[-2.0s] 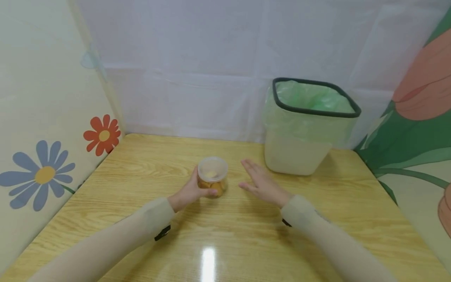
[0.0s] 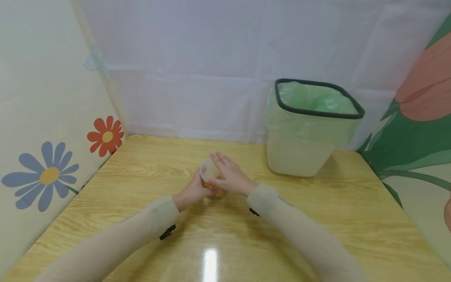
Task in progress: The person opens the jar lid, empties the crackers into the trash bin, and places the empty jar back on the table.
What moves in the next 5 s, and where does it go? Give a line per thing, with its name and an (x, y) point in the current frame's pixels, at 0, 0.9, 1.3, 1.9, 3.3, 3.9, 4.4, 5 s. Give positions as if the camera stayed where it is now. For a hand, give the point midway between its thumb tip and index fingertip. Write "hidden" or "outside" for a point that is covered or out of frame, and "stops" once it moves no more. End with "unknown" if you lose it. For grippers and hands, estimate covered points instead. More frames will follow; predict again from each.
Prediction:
clear plastic jar of crackers: (214, 183) (219, 183) (222, 183) (225, 185) (231, 186) (234, 187) stops
translucent round jar lid: (214, 169) (219, 171) (222, 171) (225, 172) (233, 174) stops
left hand: (205, 176) (211, 179) (214, 179) (216, 180) (224, 182) (234, 182) stops
right hand: (201, 166) (203, 171) (205, 171) (209, 172) (217, 175) (220, 176) (220, 176) (215, 171)

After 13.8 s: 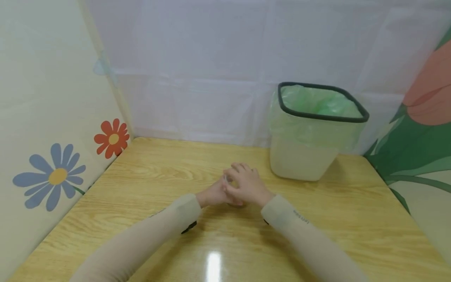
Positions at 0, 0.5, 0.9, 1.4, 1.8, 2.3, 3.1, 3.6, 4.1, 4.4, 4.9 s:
translucent round jar lid: (237, 179) (238, 179) (238, 180) (239, 180) (238, 179) (238, 180) (240, 180) (239, 180) (242, 174) (245, 175) (251, 176)
left hand: (238, 188) (236, 189) (235, 200) (235, 185) (234, 184) (235, 185) (236, 189) (235, 186) (230, 187) stops
right hand: (215, 178) (217, 182) (218, 183) (218, 183) (215, 177) (217, 180) (220, 184) (221, 183) (225, 174) (228, 175) (234, 177)

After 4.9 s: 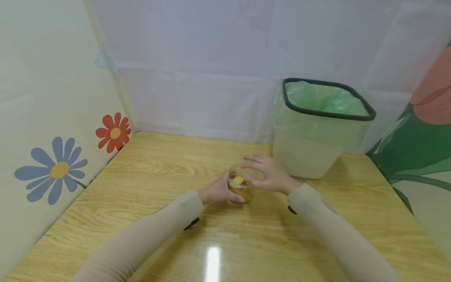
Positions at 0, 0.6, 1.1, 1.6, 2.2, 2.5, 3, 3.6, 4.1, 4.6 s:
translucent round jar lid: (254, 173) (261, 175) (267, 178) (272, 179) (278, 181) (281, 183) (283, 185) (286, 187) (289, 190) (291, 194)
right hand: (237, 173) (244, 175) (250, 178) (255, 179) (261, 180) (263, 183) (265, 184) (269, 186) (270, 189) (273, 193)

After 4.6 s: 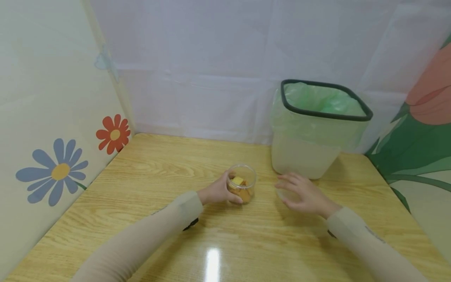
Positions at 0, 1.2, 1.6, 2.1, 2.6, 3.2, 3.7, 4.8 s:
translucent round jar lid: (290, 194) (296, 199) (299, 202) (298, 204) (298, 206) (299, 207) stops
right hand: (272, 193) (279, 198) (280, 201) (281, 204) (279, 206) (281, 206) (281, 207) (282, 211)

